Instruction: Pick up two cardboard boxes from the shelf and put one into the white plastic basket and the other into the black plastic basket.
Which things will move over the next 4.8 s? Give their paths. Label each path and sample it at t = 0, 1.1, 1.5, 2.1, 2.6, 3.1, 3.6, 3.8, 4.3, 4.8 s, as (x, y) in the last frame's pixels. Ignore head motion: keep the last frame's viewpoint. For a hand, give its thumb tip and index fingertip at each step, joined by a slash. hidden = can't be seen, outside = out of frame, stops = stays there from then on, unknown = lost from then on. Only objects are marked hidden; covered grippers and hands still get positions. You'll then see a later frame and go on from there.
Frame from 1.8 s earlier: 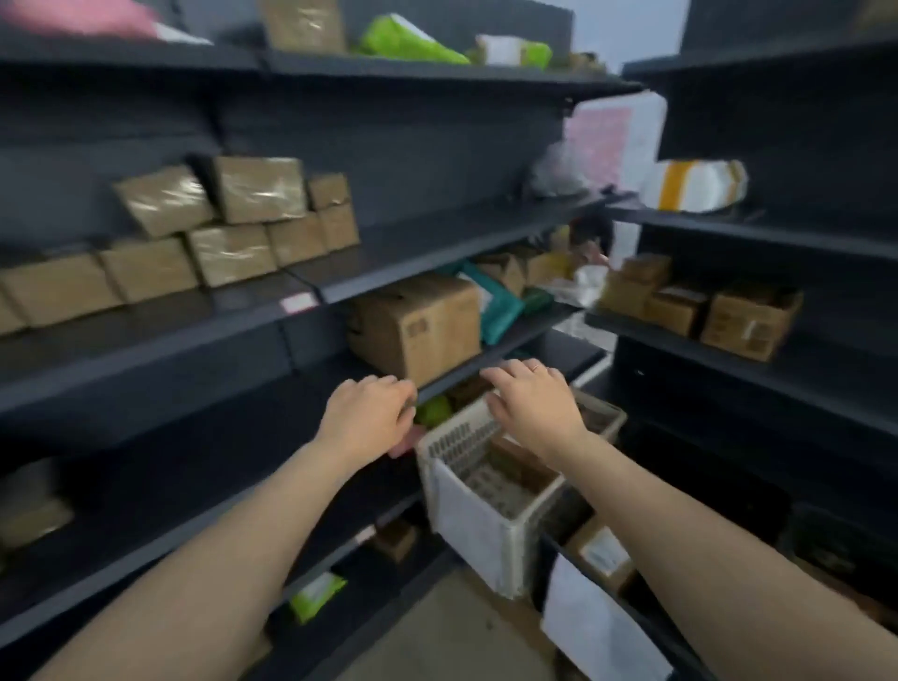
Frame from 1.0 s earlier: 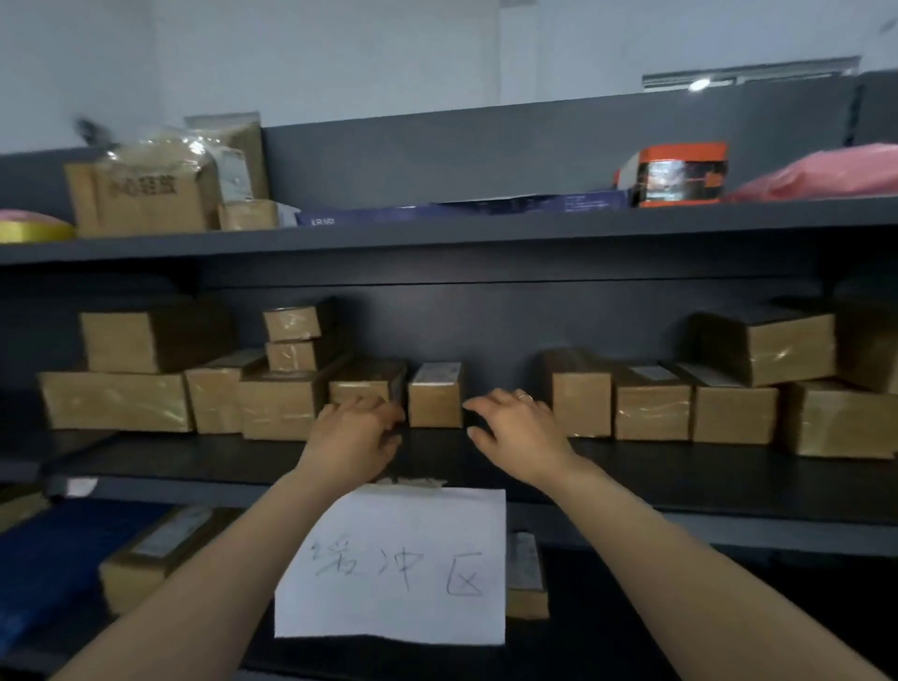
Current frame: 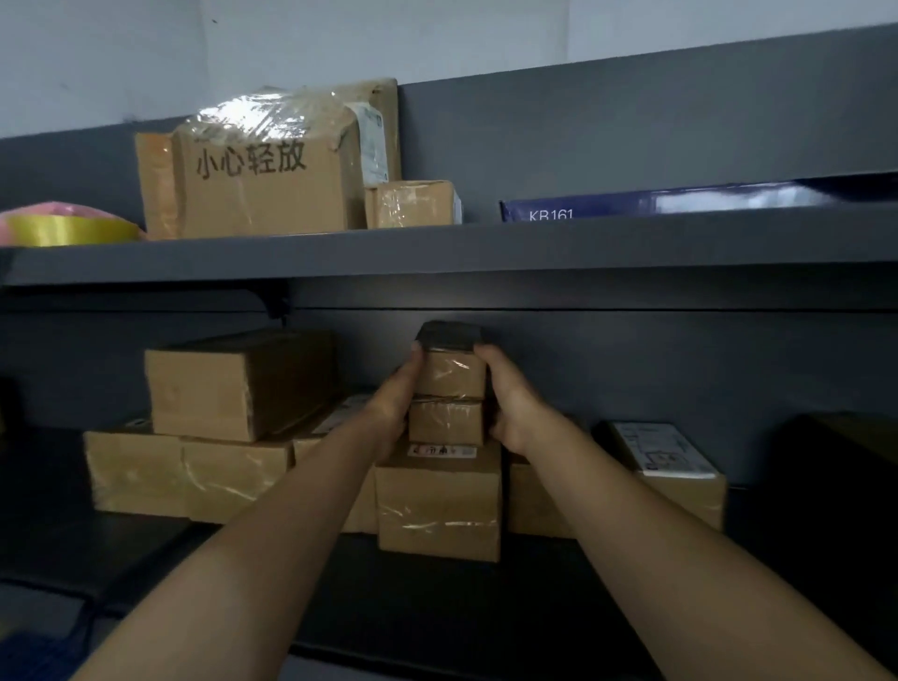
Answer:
stack of two small cardboard boxes: (449, 393) (842, 529) (842, 556) (822, 525) stops
narrow cardboard box with blue-topped label: (331, 447) (331, 447) (331, 447) (331, 447) (357, 431) (347, 429) (338, 419) (318, 414) (509, 518) hidden
wide cardboard box with white label: (441, 498) (441, 498) (441, 498) (441, 498) (446, 492) (440, 496) (433, 486) (432, 469) (742, 629) hidden
left hand: (426, 339)/(441, 370) (861, 491)/(806, 478) (753, 501)/(724, 460) (415, 466)/(424, 425) (391, 455)/(390, 430) (317, 465)/(301, 432) (260, 463)/(260, 425) (227, 477)/(224, 433) (403, 597)/(419, 519) unknown
right hand: (475, 347)/(455, 376) (883, 479)/(858, 482) (811, 458)/(806, 419) (443, 482)/(449, 432) (452, 465)/(464, 449) (455, 493)/(492, 491) (450, 493)/(465, 504) (454, 516)/(476, 482) outside unknown

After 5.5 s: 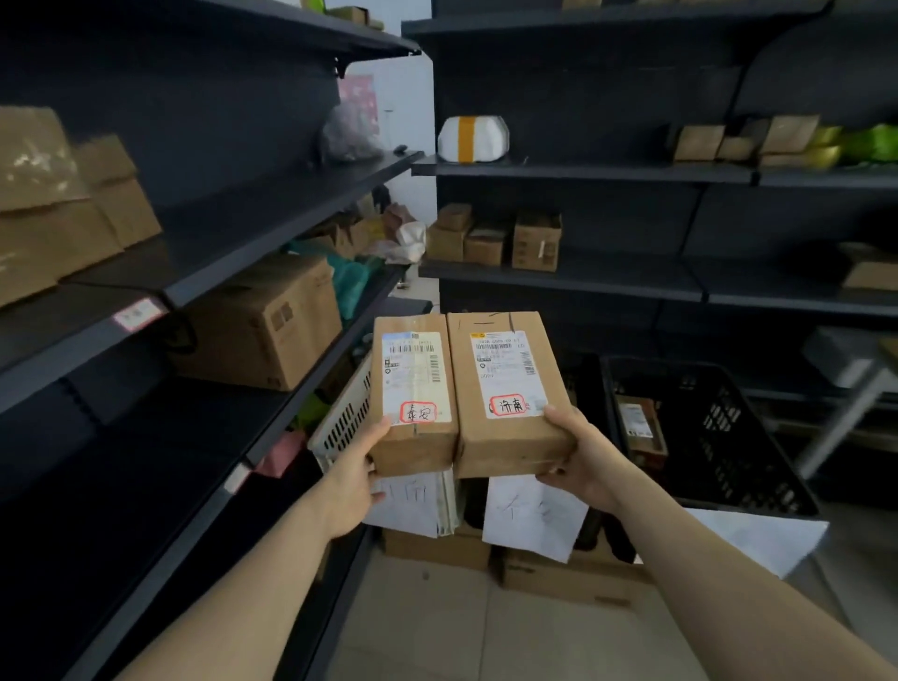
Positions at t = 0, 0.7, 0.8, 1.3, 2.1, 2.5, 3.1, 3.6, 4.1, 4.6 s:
narrow cardboard box with blue-topped label: (413, 390) (447, 327) (444, 329) (361, 345) (372, 387) (385, 400) (388, 413) (404, 388) (506, 357) (564, 448)
wide cardboard box with white label: (508, 392) (547, 357) (533, 357) (425, 365) (414, 436) (427, 441) stops
left hand: (395, 415)/(404, 413) (433, 339)/(432, 342) (430, 339)/(428, 344) (343, 355)/(345, 362) (353, 399)/(357, 402) (365, 409)/(366, 412) (370, 416)/(371, 424) (386, 390)/(390, 393) (496, 373)/(492, 369) (552, 457)/(549, 440)
right hand: (536, 412)/(540, 406) (561, 353)/(571, 362) (547, 352)/(556, 361) (439, 356)/(448, 369) (404, 431)/(424, 448) (434, 456)/(448, 442) (428, 471)/(417, 449) (426, 415)/(422, 414) (518, 370)/(518, 377) (571, 457)/(580, 453)

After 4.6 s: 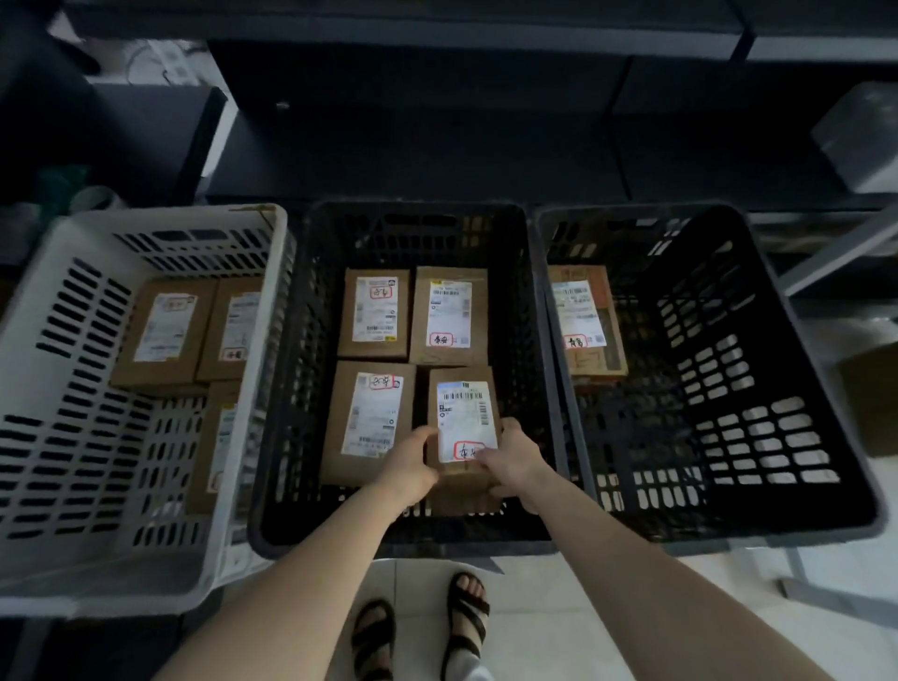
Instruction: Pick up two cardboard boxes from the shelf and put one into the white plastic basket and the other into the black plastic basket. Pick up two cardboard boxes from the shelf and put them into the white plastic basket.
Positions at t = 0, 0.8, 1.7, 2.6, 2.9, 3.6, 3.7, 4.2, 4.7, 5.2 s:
narrow cardboard box with blue-topped label: (463, 433) (442, 419) (446, 433) stops
left hand: (440, 474)/(436, 421) (386, 460)/(397, 420) (56, 484)/(83, 428) unknown
right hand: (476, 453)/(492, 428) (408, 455)/(453, 390) (197, 428)/(175, 359) unknown

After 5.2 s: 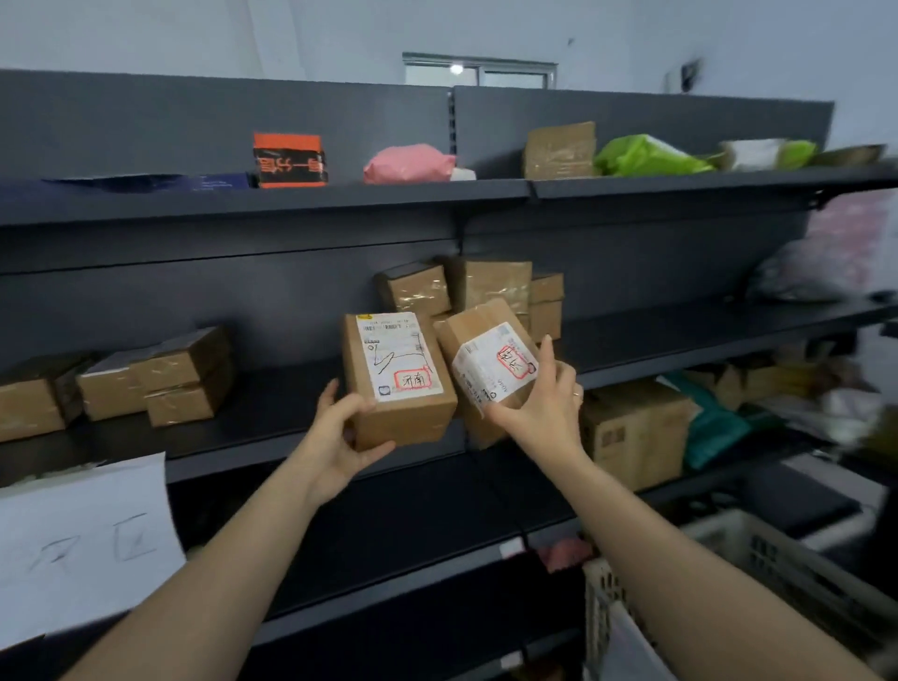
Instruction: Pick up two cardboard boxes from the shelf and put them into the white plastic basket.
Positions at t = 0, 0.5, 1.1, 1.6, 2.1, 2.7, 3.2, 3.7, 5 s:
cardboard box with scribbled label: (397, 376) (691, 468) (825, 548) (798, 553) (710, 546) (695, 550) (707, 569) (747, 617) (783, 644)
small cardboard box with wraparound label: (490, 368) (815, 470) outside (892, 571) (748, 591) (709, 607) (669, 610) (669, 610) (675, 616)
left hand: (379, 404)/(342, 374) (700, 503)/(658, 460) (815, 569)/(794, 532) (791, 557)/(766, 531) (715, 562)/(697, 518) (694, 567)/(681, 527) (704, 574)/(686, 541) (723, 594)/(722, 603) (697, 643)/(710, 604)
right hand: (483, 397)/(550, 332) (797, 529)/(872, 460) outside (868, 587)/outside (755, 602)/(792, 633) (700, 622)/(733, 655) (724, 630)/(734, 645) (754, 613)/(782, 637) (785, 636)/outside

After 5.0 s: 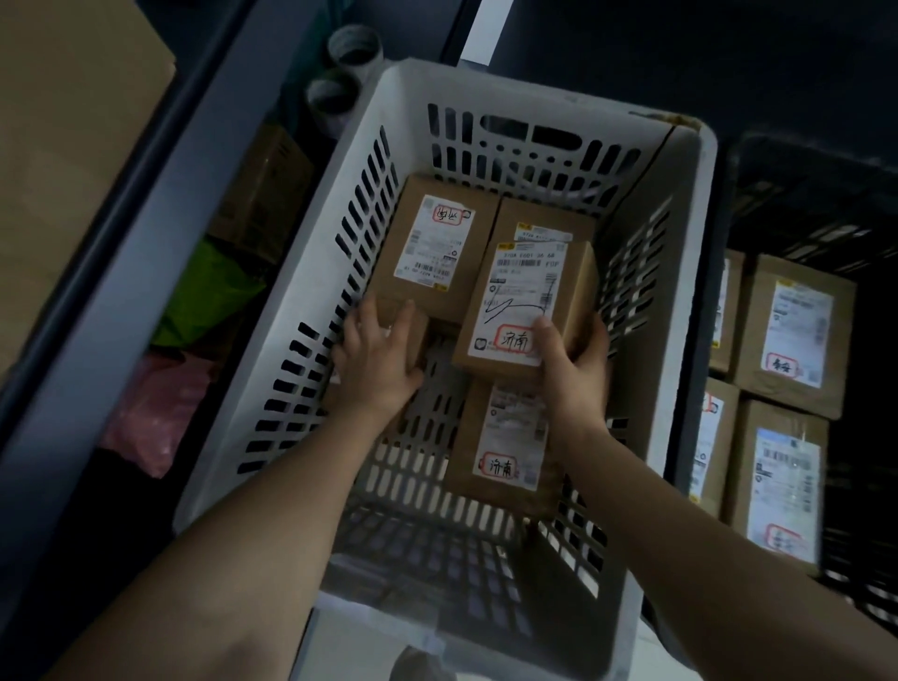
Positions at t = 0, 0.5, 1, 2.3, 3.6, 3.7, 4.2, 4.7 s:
cardboard box with scribbled label: (526, 309) (508, 324) (441, 359) (363, 487) hidden hidden hidden hidden
left hand: (420, 372)/(408, 298) (405, 328)/(402, 298) (386, 349)/(397, 322) (353, 408)/(370, 392) unknown
right hand: (539, 315)/(589, 309) (520, 338)/(574, 312) (428, 367)/(509, 322) (405, 485)/(401, 442) unknown

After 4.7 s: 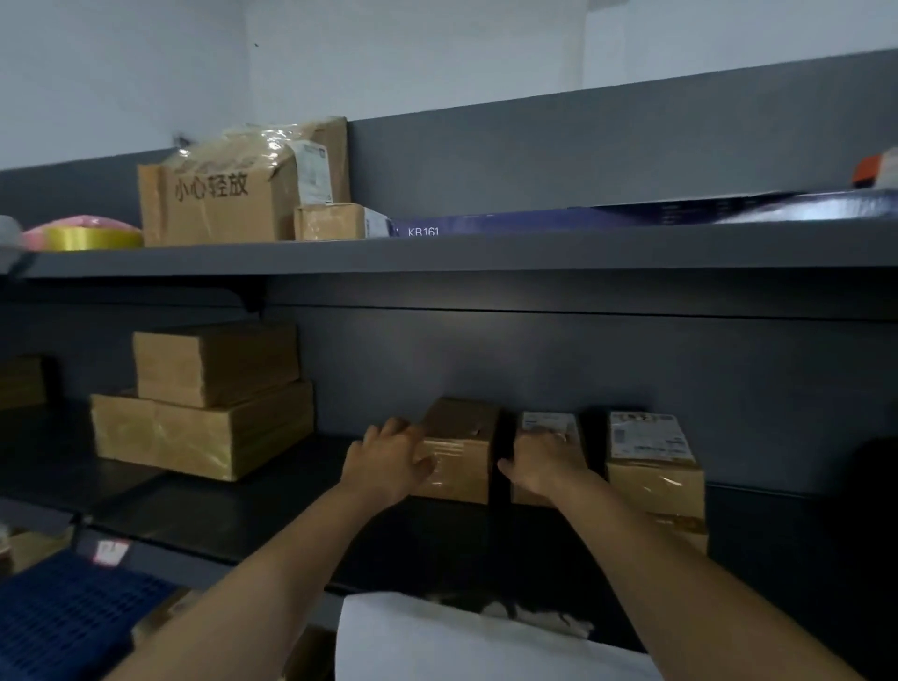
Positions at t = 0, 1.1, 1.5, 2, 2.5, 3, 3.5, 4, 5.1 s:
taped cardboard box with blue-topped label: (456, 449) (406, 417) (522, 458) hidden hidden hidden hidden hidden hidden
small cardboard box with yellow-cornered label: (547, 452) (499, 413) (678, 458) hidden hidden hidden hidden hidden hidden
left hand: (434, 455)/(430, 419) (373, 436)/(386, 399) (493, 496)/(488, 432) unknown
right hand: (499, 459)/(519, 436) (484, 428)/(518, 418) (686, 548)/(735, 478) unknown

